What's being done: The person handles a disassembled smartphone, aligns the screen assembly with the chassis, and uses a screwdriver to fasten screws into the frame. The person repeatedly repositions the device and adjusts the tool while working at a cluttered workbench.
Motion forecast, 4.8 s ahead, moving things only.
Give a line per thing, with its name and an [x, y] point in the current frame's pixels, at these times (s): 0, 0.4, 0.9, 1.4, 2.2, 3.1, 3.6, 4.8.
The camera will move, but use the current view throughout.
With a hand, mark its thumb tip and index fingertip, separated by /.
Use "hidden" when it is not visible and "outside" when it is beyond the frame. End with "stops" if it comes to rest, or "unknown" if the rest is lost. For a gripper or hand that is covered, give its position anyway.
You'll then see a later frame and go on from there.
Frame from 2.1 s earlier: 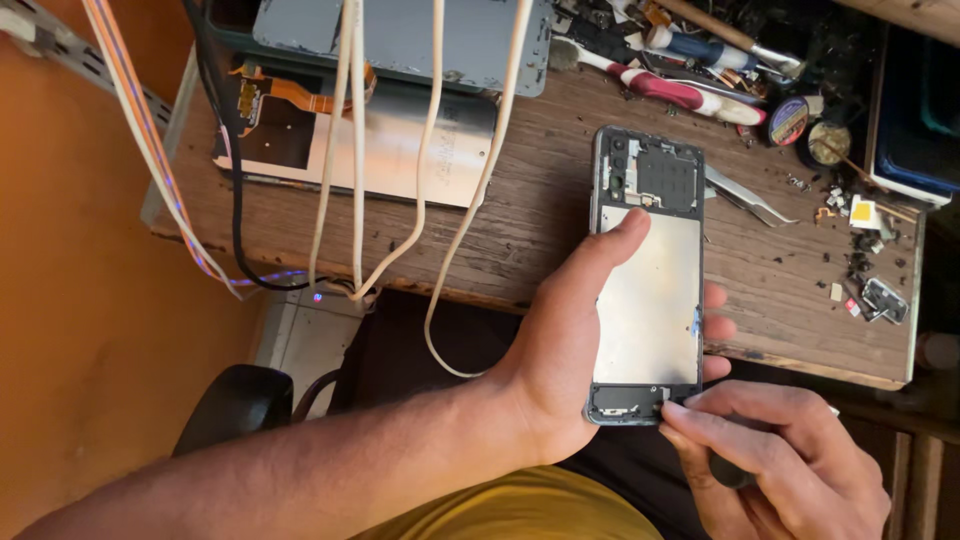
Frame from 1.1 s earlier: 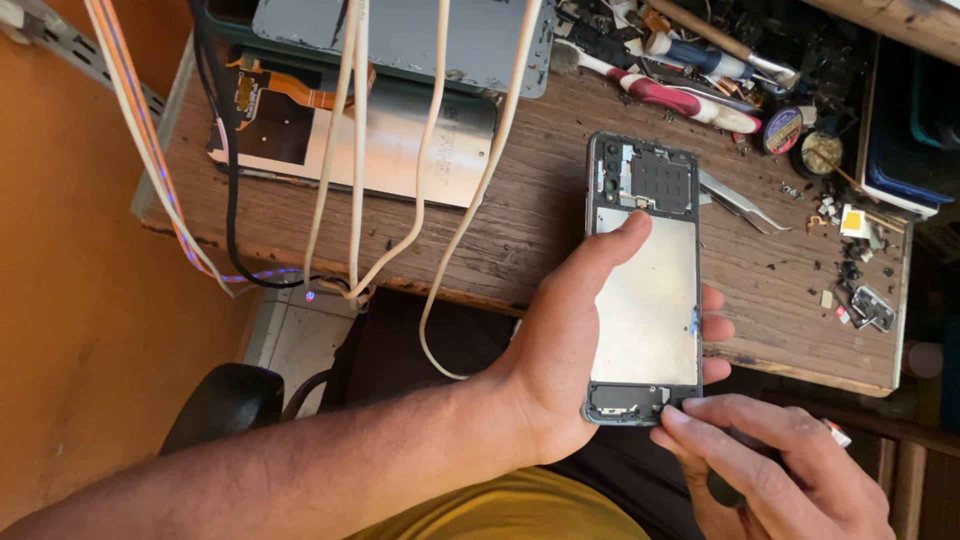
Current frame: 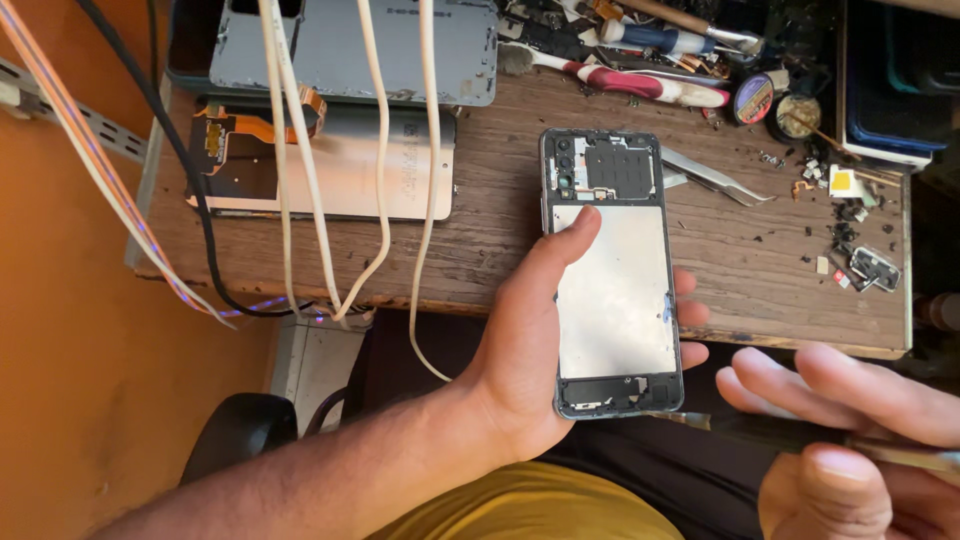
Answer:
opened smartphone with silver back plate: [610, 274] [610, 274] [610, 274] [604, 273] [604, 273] [604, 274] [600, 272] [645, 471]
black precision screwdriver: [818, 436] [802, 426] [803, 441] [790, 455] [790, 465] [786, 461] [822, 433] [638, 394]
left hand: [579, 211]/[663, 243] [577, 212]/[661, 241] [579, 214]/[661, 248] [572, 214]/[655, 246] [569, 212]/[653, 250] [566, 211]/[653, 248] [558, 204]/[651, 238] [604, 404]/[552, 413]
right hand: [830, 443]/[826, 371] [816, 420]/[811, 358] [767, 412]/[776, 339] [757, 450]/[772, 375] [723, 478]/[859, 385] [694, 415]/[830, 320] [826, 425]/[793, 392] [639, 407]/[606, 418]

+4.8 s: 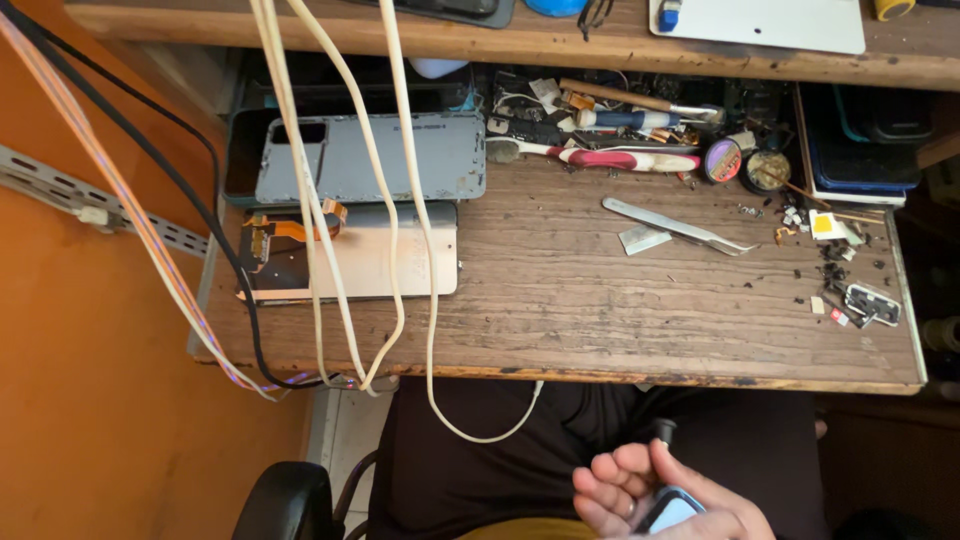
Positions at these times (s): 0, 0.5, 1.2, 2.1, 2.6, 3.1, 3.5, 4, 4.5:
opened smartphone with silver back plate: [672, 516] [660, 498] [640, 466] [558, 418] [557, 422] [545, 426] [545, 430] [538, 426] [539, 424]
black precision screwdriver: [663, 435] [685, 366] [734, 211] [639, 194] outside outside outside hidden hidden
left hand: [626, 448]/[576, 459] [714, 407]/[744, 384] [608, 431]/[692, 432] [513, 358]/[615, 390] [508, 367]/[608, 389] [505, 382]/[598, 404] [507, 381]/[595, 405] [495, 379]/[587, 398] [498, 375]/[586, 393]
right hand: [665, 448]/[633, 461] [691, 421]/[674, 434] [691, 234]/[695, 218] [636, 217]/[639, 199] [702, 535]/[711, 521] outside outside outside outside/[686, 493]

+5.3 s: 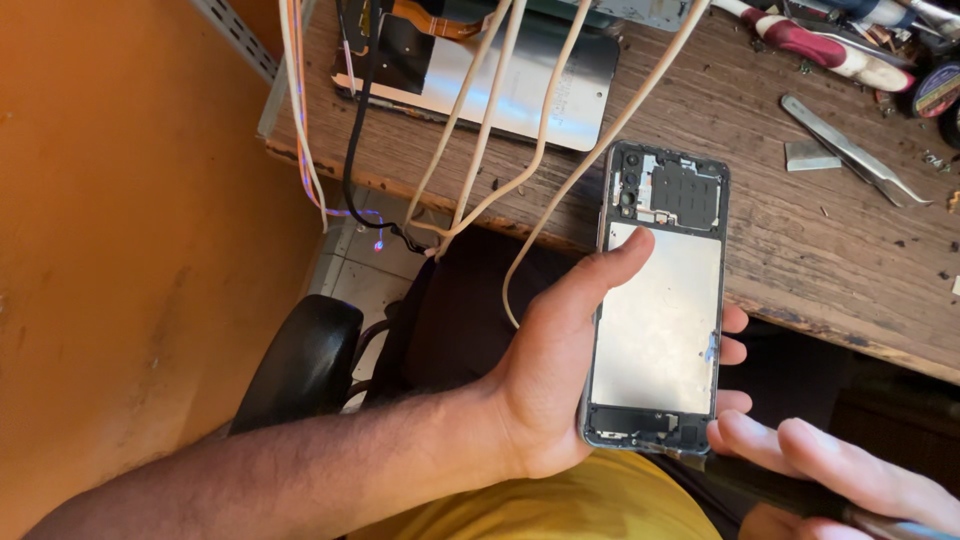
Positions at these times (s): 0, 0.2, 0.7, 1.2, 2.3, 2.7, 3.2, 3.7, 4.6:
opened smartphone with silver back plate: [657, 300] [658, 299] [657, 297] [649, 300] [744, 297] [716, 255] [721, 251] [713, 240] hidden
black precision screwdriver: [810, 501] [810, 499] [800, 500] hidden hidden [830, 483] [869, 471] [955, 499] [732, 387]
left hand: [632, 231]/[723, 280] [632, 232]/[721, 282] [631, 227]/[720, 280] [621, 235]/[708, 287] [720, 200]/[826, 260] [688, 178]/[784, 236] [692, 173]/[787, 232] [702, 167]/[788, 216] [737, 372]/[784, 392]
right hand: [824, 532]/[798, 434] [820, 532]/[792, 436] [818, 531]/[786, 447] [699, 469]/[683, 462] [820, 491]/[834, 413] [862, 471]/[811, 403] [924, 444]/[822, 375] [850, 469]/[837, 410] [742, 389]/[697, 387]

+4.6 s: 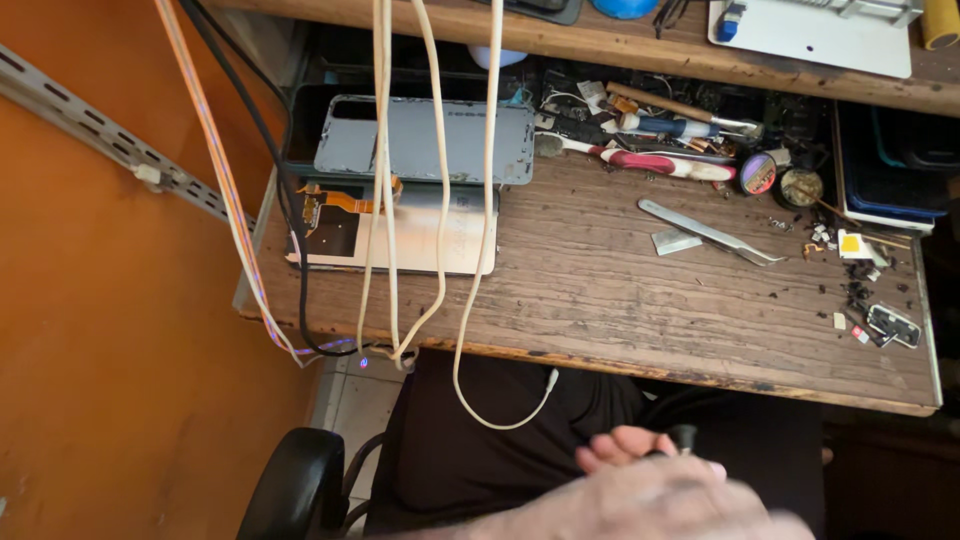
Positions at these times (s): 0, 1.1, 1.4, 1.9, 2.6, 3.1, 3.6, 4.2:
black precision screwdriver: [678, 441] [772, 283] [789, 273] [802, 412] [715, 466] [712, 484] [716, 490] [699, 501]
left hand: [654, 430]/[689, 441] [569, 342]/[622, 314] [571, 344]/[622, 311] [567, 344]/[621, 311] [567, 346]/[632, 326] [563, 346]/[628, 324] [560, 345]/[627, 325] [569, 350]/[635, 333]
right hand: [687, 441]/[649, 447] [705, 303]/[714, 290] [733, 289]/[738, 275] [736, 414]/[730, 390] [658, 445]/[667, 420] [662, 455]/[654, 422] [655, 462]/[661, 426] [709, 479]/[669, 443]

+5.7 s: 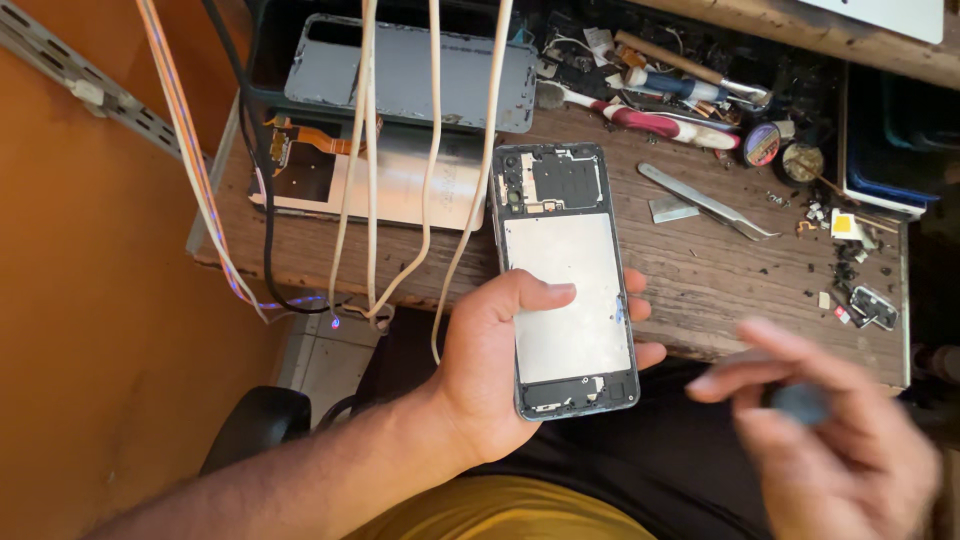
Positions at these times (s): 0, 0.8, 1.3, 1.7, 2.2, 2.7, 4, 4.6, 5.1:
black precision screwdriver: [798, 405] [810, 429] [789, 458] [758, 439] [749, 445] [749, 464] [755, 336] [614, 450] [710, 393]
left hand: [558, 286]/[627, 270] [564, 288]/[632, 275] [564, 293]/[632, 273] [563, 295]/[630, 275] [567, 293]/[633, 279] [565, 292]/[633, 279] [575, 298]/[637, 275] [578, 296]/[645, 298] [573, 291]/[639, 288]
right hand: [746, 398]/[762, 333] [787, 418]/[782, 361] [734, 431]/[800, 362] [693, 467]/[832, 397] [699, 450]/[787, 405] [690, 454]/[786, 410] [687, 326]/[717, 324] [590, 444]/[562, 409] [657, 404]/[655, 325]

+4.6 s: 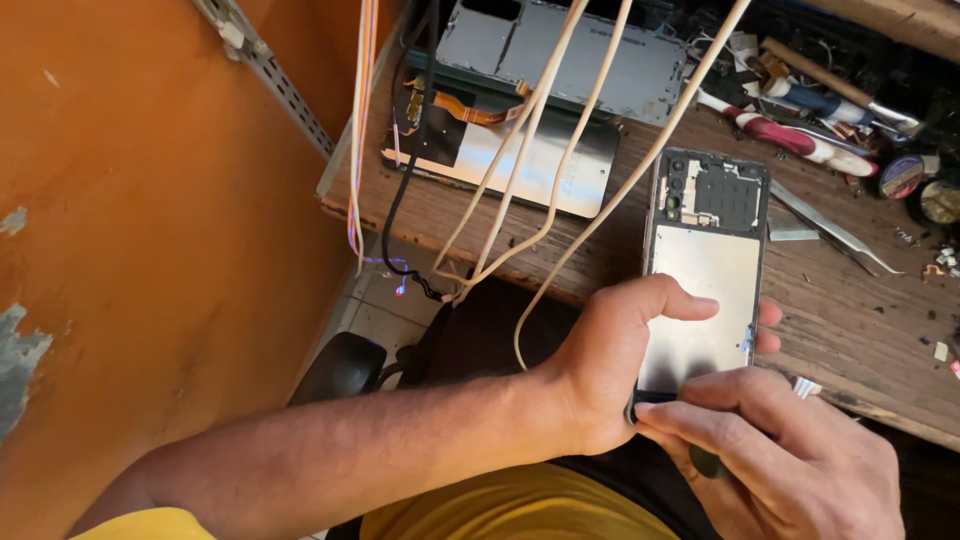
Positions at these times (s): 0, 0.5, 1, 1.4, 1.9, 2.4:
black precision screwdriver: [706, 461] [842, 421] [840, 446] [831, 455] [829, 454] [823, 450]
left hand: [698, 300]/[767, 314] [692, 293]/[760, 303] [689, 293]/[758, 290] [693, 298]/[765, 301] stops
right hand: [675, 450]/[657, 409] [775, 422]/[785, 342] [909, 459]/[930, 387] [862, 421]/[890, 365] [854, 470]/[890, 379] [846, 454]/[886, 367]

